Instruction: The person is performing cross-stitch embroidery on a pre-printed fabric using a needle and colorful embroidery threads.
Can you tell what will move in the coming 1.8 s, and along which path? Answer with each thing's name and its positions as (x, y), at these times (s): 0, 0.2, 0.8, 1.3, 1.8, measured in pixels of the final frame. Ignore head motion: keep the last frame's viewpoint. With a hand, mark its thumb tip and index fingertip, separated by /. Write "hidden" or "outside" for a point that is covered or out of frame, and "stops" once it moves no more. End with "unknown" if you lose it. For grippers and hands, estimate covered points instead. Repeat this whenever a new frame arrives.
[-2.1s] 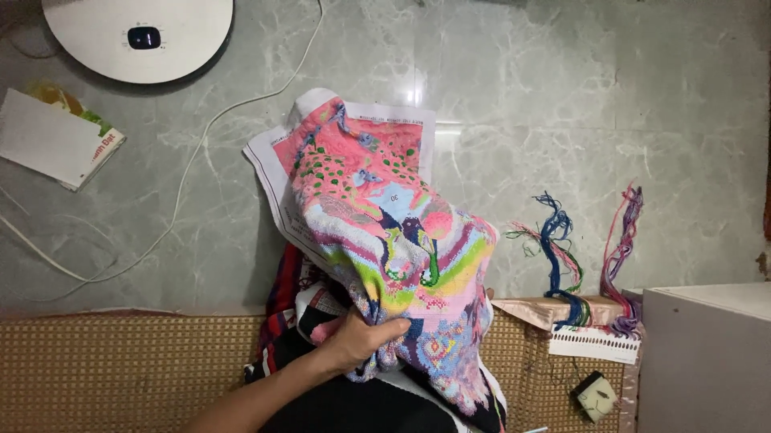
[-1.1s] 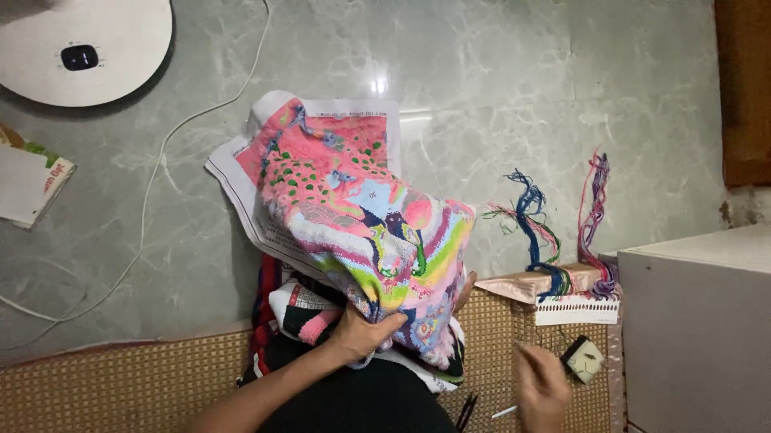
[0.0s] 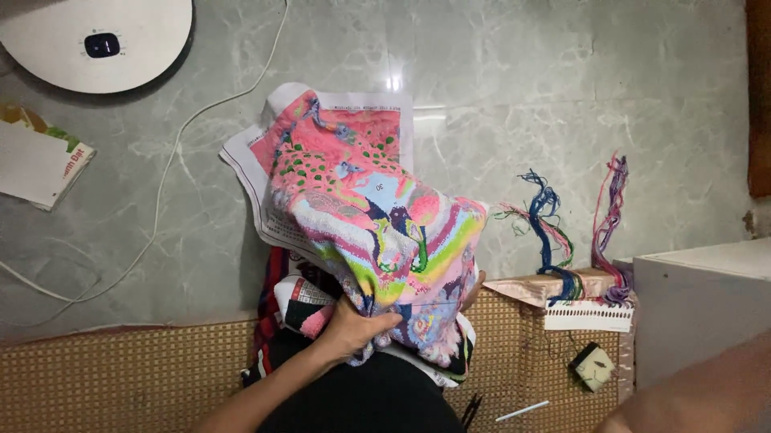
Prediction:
needle with dark thread: (492, 273) (480, 271) (450, 266) (411, 309) (407, 309)
right hand: (722, 239)/(723, 242) (515, 281)/(519, 270) (452, 261)/(450, 263) (418, 322)/(412, 313) (415, 322)/(409, 308)

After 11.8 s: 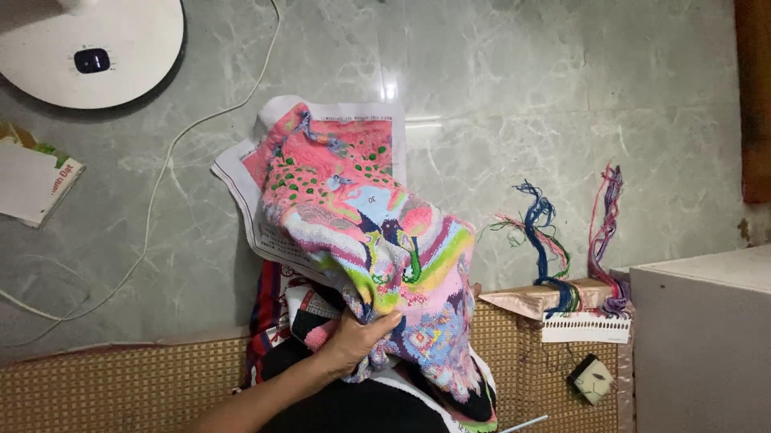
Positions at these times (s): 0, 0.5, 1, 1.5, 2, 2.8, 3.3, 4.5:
needle with dark thread: hidden hidden hidden hidden (559, 238) (418, 318) (483, 259) (410, 326)
left hand: (397, 320)/(402, 304) (394, 327)/(397, 303) (390, 336)/(395, 314) (391, 339)/(396, 317) (384, 322)/(387, 300) (390, 328)/(390, 301) (388, 323)/(384, 299) (394, 323)/(392, 309)

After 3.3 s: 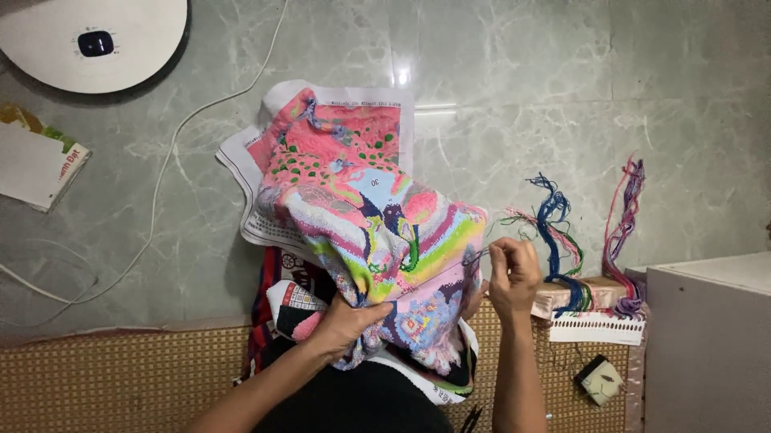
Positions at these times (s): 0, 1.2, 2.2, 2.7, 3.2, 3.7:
needle with dark thread: (485, 250) (409, 315) (404, 306) (404, 307) (401, 306) (406, 311)
left hand: (388, 312)/(385, 288) (394, 312)/(393, 298) (393, 311)/(392, 294) (393, 312)/(392, 289) (391, 313)/(393, 294) (392, 314)/(397, 298)
right hand: (497, 247)/(494, 248) (418, 325)/(413, 311) (415, 320)/(408, 305) (414, 317)/(407, 306) (412, 318)/(405, 307) (411, 313)/(412, 313)

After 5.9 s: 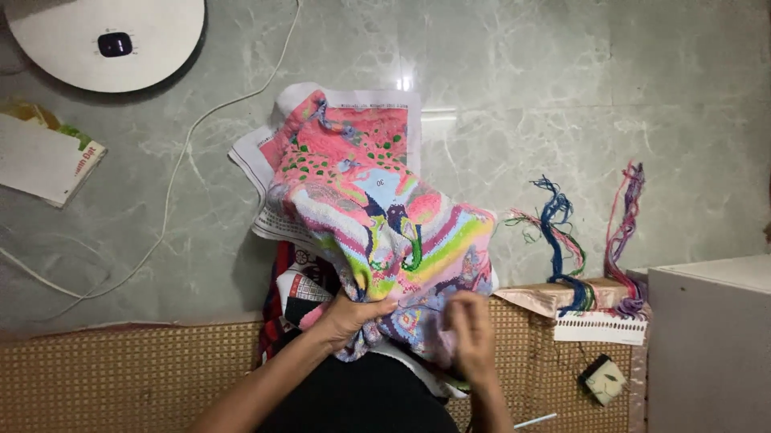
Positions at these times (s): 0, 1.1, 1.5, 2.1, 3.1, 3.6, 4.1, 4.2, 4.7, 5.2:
needle with dark thread: hidden (401, 304) (399, 303) (400, 302) (581, 322) (712, 337) (545, 307) (519, 302) (413, 283) (402, 290)
right hand: (457, 309)/(454, 304) (410, 315)/(404, 302) (409, 314)/(402, 301) (407, 311)/(401, 301) (393, 308)/(393, 297) (768, 329)/(749, 328) (673, 320)/(694, 317) (629, 312)/(648, 306) (419, 282)/(419, 279) (409, 302)/(404, 288)

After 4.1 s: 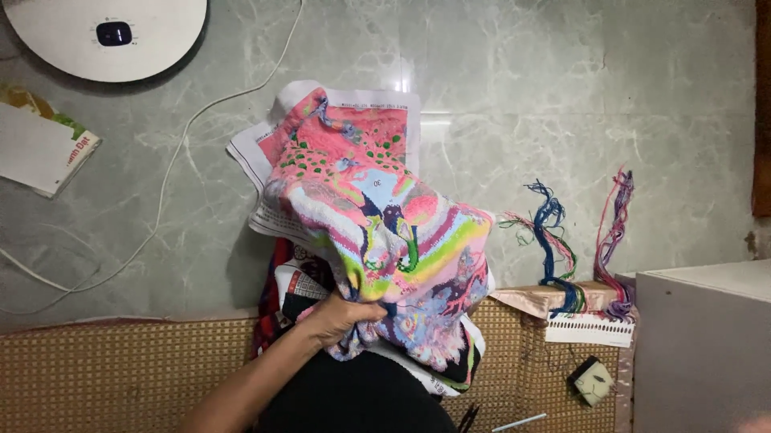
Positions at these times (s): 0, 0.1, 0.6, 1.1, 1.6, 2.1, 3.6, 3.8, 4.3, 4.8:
needle with dark thread: (543, 314) (518, 309) (413, 289) (402, 296) (408, 288) (401, 309) (392, 304) stops
right hand: (665, 328)/(686, 325) (623, 319)/(642, 314) (418, 288)/(419, 285) (408, 308)/(404, 294) (414, 290)/(413, 289) (408, 320)/(403, 306) (400, 312)/(396, 298) (403, 311)/(398, 299) (408, 318)/(399, 306) (405, 315)/(397, 306)

